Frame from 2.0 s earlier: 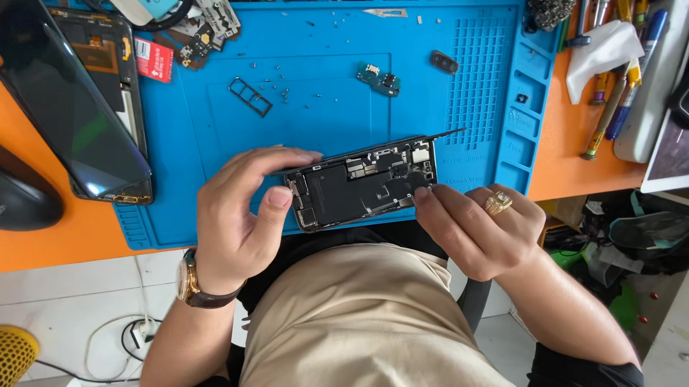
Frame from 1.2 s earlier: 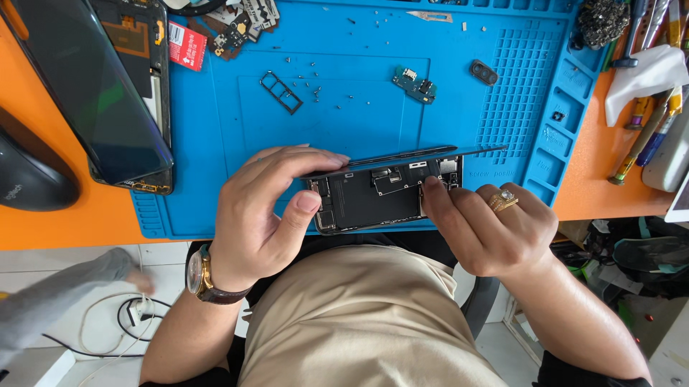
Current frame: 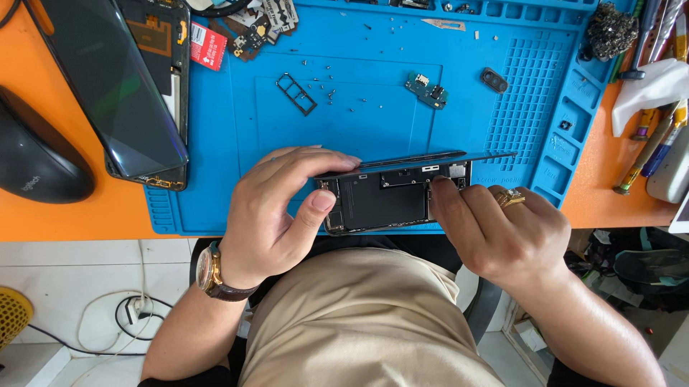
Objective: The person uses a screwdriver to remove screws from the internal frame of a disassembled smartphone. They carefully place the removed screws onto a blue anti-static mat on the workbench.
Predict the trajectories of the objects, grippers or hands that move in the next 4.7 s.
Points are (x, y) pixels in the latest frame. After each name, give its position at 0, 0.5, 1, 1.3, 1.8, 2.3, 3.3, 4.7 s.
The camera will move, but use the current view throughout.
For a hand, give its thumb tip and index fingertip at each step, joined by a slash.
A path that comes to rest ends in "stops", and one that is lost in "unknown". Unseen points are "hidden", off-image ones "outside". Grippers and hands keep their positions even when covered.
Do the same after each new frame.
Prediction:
opened black smartphone with raised screen: (394, 197) (395, 194) (395, 195) (395, 195) (394, 194) (394, 195) (394, 195) (406, 189)
left hand: (329, 195)/(350, 169) (330, 195)/(351, 169) (330, 197)/(351, 170) (330, 194)/(352, 170) (330, 195)/(352, 168) (331, 195)/(351, 168) (332, 194)/(351, 168) (387, 173)/(360, 147)
right hand: (431, 192)/(441, 185) (434, 190)/(442, 186) (427, 194)/(439, 186) (428, 193)/(444, 188) (430, 195)/(447, 193) (427, 200)/(440, 178) (435, 192)/(439, 178) (484, 199)/(459, 180)

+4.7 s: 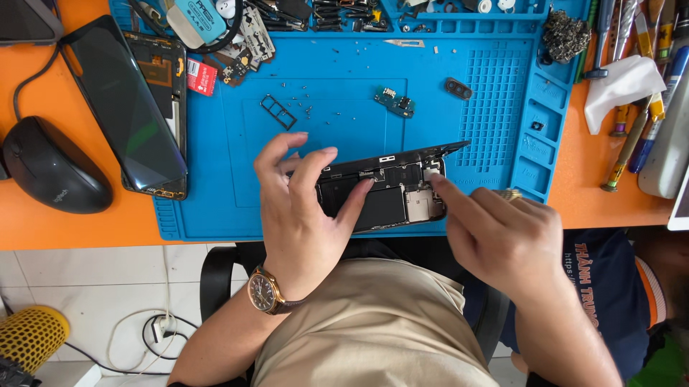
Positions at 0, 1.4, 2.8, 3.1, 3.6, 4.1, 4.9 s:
opened black smartphone with raised screen: (382, 190) (390, 190) (389, 194) (393, 198) (381, 200) (375, 201) (370, 201)
dark blue precision screwdriver: (603, 25) (603, 25) (603, 25) (599, 9) (597, 95) (510, 85) (419, 22)
left hand: (365, 177)/(331, 153) (374, 184)/(327, 156) (377, 185)/(326, 172) (381, 189)/(329, 176) (364, 185)/(333, 180) stops
right hand: (461, 198)/(434, 181) (666, 151)/(666, 137) (607, 33)/(613, 51) (598, 38)/(617, 49) (618, 113)/(612, 84) (490, 89)/(489, 92) (410, 22)/(412, 14)

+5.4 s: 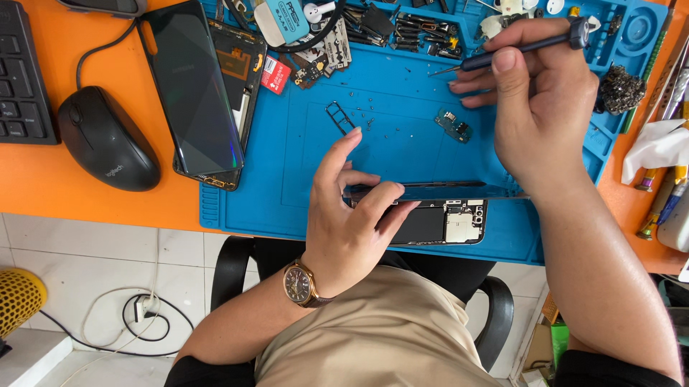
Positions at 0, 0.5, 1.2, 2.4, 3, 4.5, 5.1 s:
opened black smartphone with raised screen: (421, 213) (422, 213) (425, 213) (430, 210) (431, 210) (444, 219) (434, 212)
dark blue precision screwdriver: (512, 54) (512, 55) (603, 62) (550, 217) (541, 215) (532, 188) (629, 287)
left hand: (411, 198)/(396, 191) (411, 197)/(396, 189) (411, 195)/(398, 188) (413, 188)/(393, 168) (413, 188)/(397, 167) (430, 198)/(421, 166) (403, 197)/(403, 161)
right hand: (502, 55)/(499, 42) (501, 58)/(497, 45) (610, 57)/(578, 51) (541, 217)/(531, 204) (526, 213)/(523, 201) (520, 196)/(567, 220) (611, 299)/(631, 279)

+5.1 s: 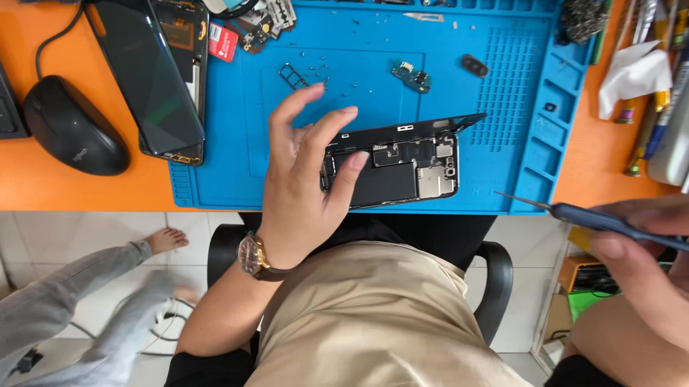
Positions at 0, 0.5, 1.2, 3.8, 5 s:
opened black smartphone with raised screen: (392, 164) (391, 171) (392, 169) (374, 190) (391, 173)
dark blue precision screwdriver: (608, 224) (601, 227) outside hidden (444, 19)
left hand: (360, 154)/(353, 115) (322, 167)/(342, 138) (317, 173)/(339, 156) (338, 173)/(355, 159) (315, 165)/(333, 152)
right hand: (595, 241)/(614, 217) (627, 238)/(614, 217) outside (468, 11)/outside (433, 30)/(429, 11)

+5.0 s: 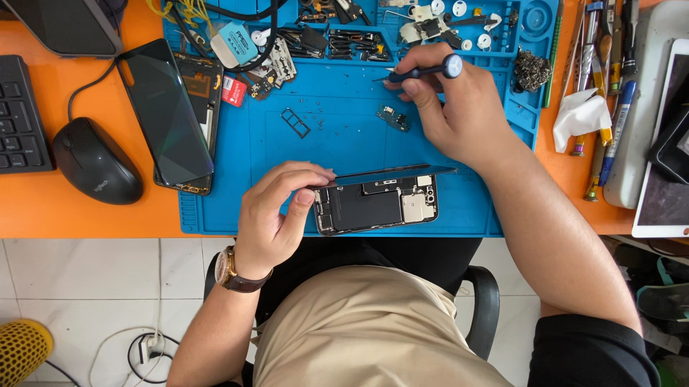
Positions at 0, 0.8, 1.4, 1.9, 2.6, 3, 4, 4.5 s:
dark blue precision screwdriver: (416, 74) (440, 62) (471, 207) (491, 205) (419, 219) (431, 215) (432, 197) (432, 199)
left hand: (309, 194)/(325, 183) (310, 193)/(326, 183) (308, 187)/(330, 175) stops
right hand: (407, 83)/(403, 68) (430, 74)/(428, 57) (469, 211)/(470, 198) (502, 210)/(494, 202) (404, 222)/(411, 209) (416, 217)/(425, 207) (421, 202)/(427, 188) (418, 199)/(427, 188)

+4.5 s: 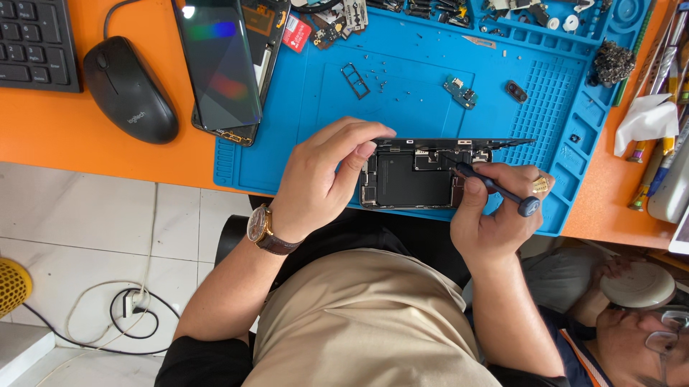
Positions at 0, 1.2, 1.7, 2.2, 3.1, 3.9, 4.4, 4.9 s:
opened black smartphone with raised screen: (425, 173) (426, 168) (427, 169) (431, 170) (435, 170) (436, 168) stops
dark blue precision screwdriver: (488, 183) hidden hidden (534, 179) (516, 21) (521, 25) (541, 24) (562, 191)
left hand: (369, 145)/(390, 136) (367, 133)/(383, 119) (367, 135)/(384, 121) (368, 139)/(382, 126) (376, 156)/(387, 152) (377, 154)/(386, 152) (382, 154)/(389, 150) (379, 147)/(390, 142)
right hand: (474, 181)/(481, 171) (443, 145)/(498, 154) (448, 151)/(493, 161) (499, 181)/(516, 163) (506, 20)/(503, 16) (504, 30)/(505, 22) (530, 30)/(524, 22) (567, 190)/(558, 184)

